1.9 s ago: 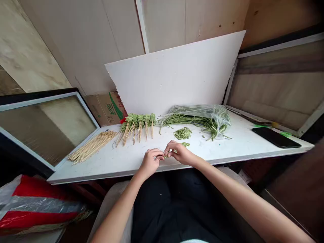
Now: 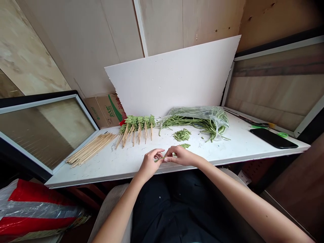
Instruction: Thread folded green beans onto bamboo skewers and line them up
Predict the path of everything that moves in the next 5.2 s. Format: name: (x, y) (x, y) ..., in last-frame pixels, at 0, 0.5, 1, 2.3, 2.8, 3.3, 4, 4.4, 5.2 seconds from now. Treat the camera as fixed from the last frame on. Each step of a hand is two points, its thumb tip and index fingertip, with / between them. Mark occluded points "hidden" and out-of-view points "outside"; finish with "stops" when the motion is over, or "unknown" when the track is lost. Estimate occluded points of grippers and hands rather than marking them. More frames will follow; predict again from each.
short green bean piece: (160, 159) (160, 153) (164, 158) (161, 156) (161, 156) (161, 156) (163, 159) (152, 153) (160, 151)
left hand: (166, 158)/(165, 151) (163, 154)/(162, 152) (163, 157)/(166, 160) (164, 155)/(163, 155) (162, 155)/(163, 155) (161, 156)/(164, 162) (167, 154)/(166, 163) (154, 146)/(155, 149) (159, 148)/(157, 149)
right hand: (165, 161)/(165, 161) (166, 153)/(165, 152) (165, 156)/(165, 158) (165, 153)/(164, 155) (166, 153)/(164, 156) (168, 152)/(164, 157) (164, 154)/(166, 155) (183, 130)/(184, 131) (172, 145)/(172, 142)

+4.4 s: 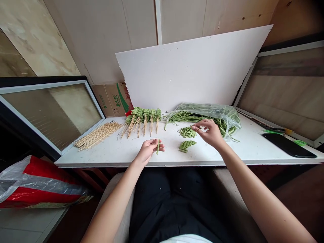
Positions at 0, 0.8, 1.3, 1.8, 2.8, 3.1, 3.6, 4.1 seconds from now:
short green bean piece: (158, 146) (167, 145) (167, 144) (166, 146) (170, 154) (170, 153) (160, 151) (159, 150)
left hand: (160, 139)/(160, 143) (166, 142)/(163, 143) (170, 144)/(168, 143) (168, 145)/(168, 145) (169, 153)/(172, 156) (170, 154)/(173, 157) (168, 152)/(168, 152) (166, 151)/(165, 150)
right hand: (192, 127)/(192, 128) (179, 141)/(179, 138) (171, 146)/(170, 144) (170, 148)/(170, 146) (171, 153)/(172, 156) (172, 153)/(174, 154) (183, 140)/(183, 140) (192, 131)/(191, 130)

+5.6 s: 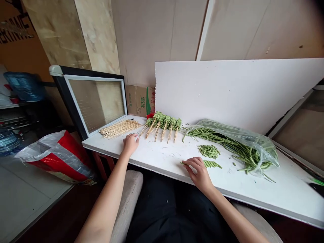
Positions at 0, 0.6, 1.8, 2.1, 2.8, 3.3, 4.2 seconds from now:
short green bean piece: (184, 163) (183, 162) (182, 162) (181, 163) (183, 161) (222, 160) (234, 165)
bamboo skewer: hidden hidden hidden (128, 125) (137, 116) (179, 156) (191, 164)
left hand: (138, 138)/(139, 136) (115, 141)/(114, 140) (114, 138)/(113, 138) (120, 136)/(121, 139) (128, 130)/(129, 129) (154, 156)/(157, 157) (165, 161)/(168, 162)
right hand: (186, 165)/(181, 162) (185, 165)/(182, 161) (184, 165)/(180, 162) (183, 166)/(180, 162) (185, 165)/(182, 161) (224, 161)/(220, 160) (236, 165)/(231, 165)

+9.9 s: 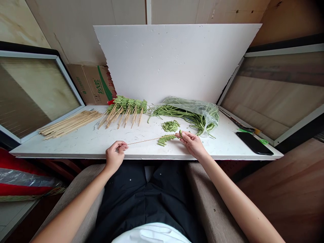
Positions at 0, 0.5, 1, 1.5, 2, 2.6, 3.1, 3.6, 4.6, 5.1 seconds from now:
short green bean piece: (181, 134) (180, 134) (180, 134) (182, 133) (186, 132) (189, 132) (190, 136) (192, 152) (192, 162) (187, 154)
bamboo skewer: (150, 140) (151, 140) (151, 140) (153, 140) (156, 143) (158, 147) (162, 148) (162, 155) (164, 162) (169, 159)
left hand: (124, 145)/(125, 145) (123, 146)/(126, 146) (124, 145)/(127, 145) (130, 146)/(131, 146) (133, 150)/(135, 152) (135, 154)/(138, 156) (132, 156)/(138, 158) (138, 157)/(142, 159) (136, 161)/(144, 163) (142, 166)/(150, 170)
right hand: (182, 134)/(179, 132) (181, 134)/(179, 133) (182, 133)/(180, 133) (184, 133)/(182, 133) (187, 132)/(184, 132) (191, 131)/(187, 132) (191, 138)/(189, 137) (189, 154)/(190, 152) (189, 163)/(192, 164) (185, 154)/(188, 157)

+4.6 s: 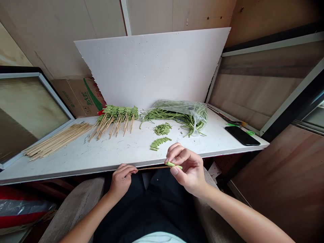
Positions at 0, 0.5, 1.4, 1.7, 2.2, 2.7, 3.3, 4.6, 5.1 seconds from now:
short green bean piece: (174, 165) (171, 157) (163, 160) (162, 148) (161, 150) (160, 153) (158, 152) (150, 146) (150, 146)
bamboo skewer: (154, 168) (160, 164) (164, 159) (161, 154) (159, 157) (159, 159) (157, 156) (143, 149) (144, 150)
left hand: (129, 170)/(137, 171) (136, 174)/(144, 177) (144, 176)/(150, 181) (153, 179)/(152, 181) (153, 180)/(152, 187) (155, 186)/(152, 196) (152, 179)/(153, 187) (125, 162)/(131, 156) (127, 162)/(132, 157)
right hand: (171, 167)/(175, 167) (169, 158)/(173, 160) (161, 162)/(164, 162) (163, 145)/(163, 147) (161, 148)/(161, 151) (159, 151)/(160, 153) (157, 153)/(158, 155) (175, 133)/(173, 133) (172, 136)/(168, 136)

